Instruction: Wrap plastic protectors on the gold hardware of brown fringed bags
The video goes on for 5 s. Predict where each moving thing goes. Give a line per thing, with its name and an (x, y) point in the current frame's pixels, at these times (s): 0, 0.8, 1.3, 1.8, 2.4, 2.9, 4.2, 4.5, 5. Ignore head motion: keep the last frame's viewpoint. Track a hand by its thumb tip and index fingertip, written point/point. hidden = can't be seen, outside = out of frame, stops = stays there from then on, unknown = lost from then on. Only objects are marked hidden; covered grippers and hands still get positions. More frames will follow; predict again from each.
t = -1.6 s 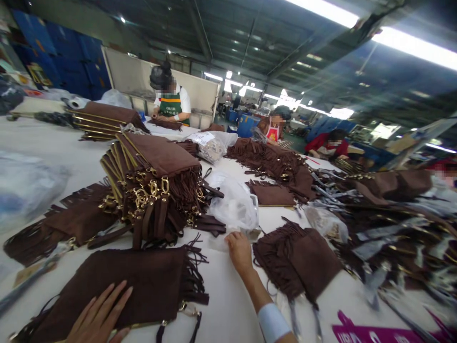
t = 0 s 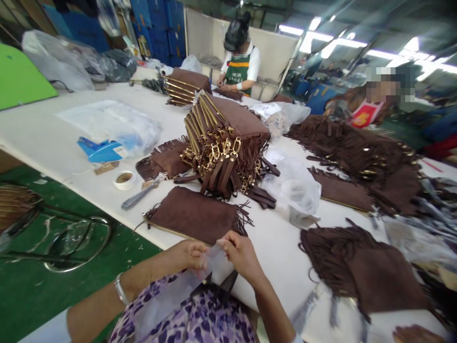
brown fringed bag with wrist strap: (196, 215) (193, 209) (186, 215) (186, 215) (186, 215) (186, 215) (191, 213) (188, 215) (191, 212)
clear plastic sleeve: (175, 293) (167, 218) (198, 237) (208, 270) (185, 299) (191, 292) (150, 323) (146, 324) (151, 319)
left hand: (206, 267)/(211, 260) (177, 209)/(172, 221) (196, 240)/(193, 246) unknown
right hand: (222, 240)/(224, 250) (216, 233)/(207, 225) unknown

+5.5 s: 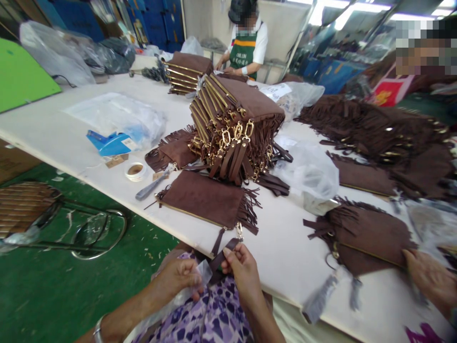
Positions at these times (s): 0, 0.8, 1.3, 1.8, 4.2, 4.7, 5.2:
brown fringed bag with wrist strap: (205, 199) (207, 199) (201, 205) (201, 206) (200, 208) (195, 210) (199, 208)
clear plastic sleeve: (175, 300) (182, 296) (166, 312) (162, 308) hidden (171, 312) (178, 301)
left hand: (204, 277)/(198, 283) (200, 275)/(200, 287) (195, 279)/(195, 289) (188, 280)/(184, 290) (206, 258)/(207, 259) (207, 263)/(211, 269) (205, 259)/(207, 275)
right hand: (225, 247)/(230, 256) (213, 253)/(219, 263) (193, 269)/(197, 275) (210, 251)/(207, 263) unknown

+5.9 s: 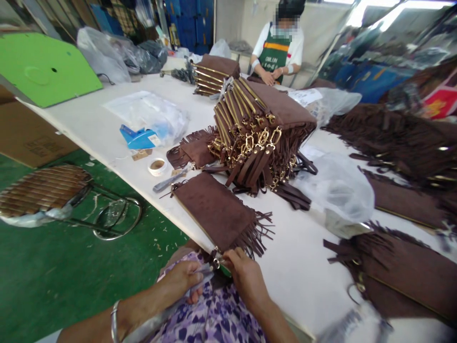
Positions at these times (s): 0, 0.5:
clear plastic sleeve: (175, 305) (182, 297)
left hand: (209, 273)/(202, 283) (213, 263)/(209, 282)

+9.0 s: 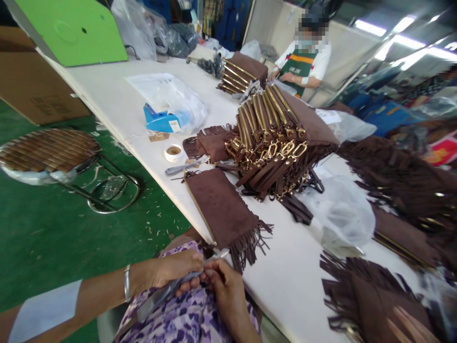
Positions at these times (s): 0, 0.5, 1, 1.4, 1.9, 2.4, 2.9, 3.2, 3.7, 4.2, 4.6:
clear plastic sleeve: (166, 291) (167, 291) (165, 294) (166, 295) (168, 298) (172, 301) (181, 293) (180, 292) (180, 292) (185, 294) (186, 298)
left hand: (209, 270)/(206, 279) (205, 267)/(205, 276) (204, 272)/(205, 279) (211, 260)/(207, 277) (214, 258)/(207, 280) (213, 261)/(205, 281) (213, 261)/(205, 265) (209, 263)/(212, 270) (211, 264)/(212, 268) (213, 261)/(208, 267) (217, 263)/(208, 273)
right hand: (212, 271)/(206, 276) (211, 267)/(204, 268) (210, 269)/(207, 251) (214, 266)/(217, 253) (217, 255)/(212, 272) (216, 254)/(214, 271) (218, 257)/(215, 272) (218, 258)/(213, 267) stops

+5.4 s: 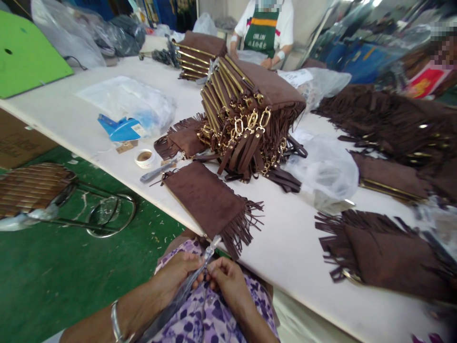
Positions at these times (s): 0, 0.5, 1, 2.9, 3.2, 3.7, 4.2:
brown fringed bag with wrist strap: (206, 200) (206, 200) (207, 199) (194, 199) (200, 198) (203, 199) (206, 195)
clear plastic sleeve: (181, 294) (181, 295) (179, 295) (181, 262) (187, 258) (175, 275) (205, 262)
right hand: (210, 265)/(211, 273) (211, 267)/(211, 273) (209, 266)/(211, 275) (192, 248)/(193, 253) (223, 237)/(222, 228) (226, 235)/(224, 234) (221, 225)/(220, 211)

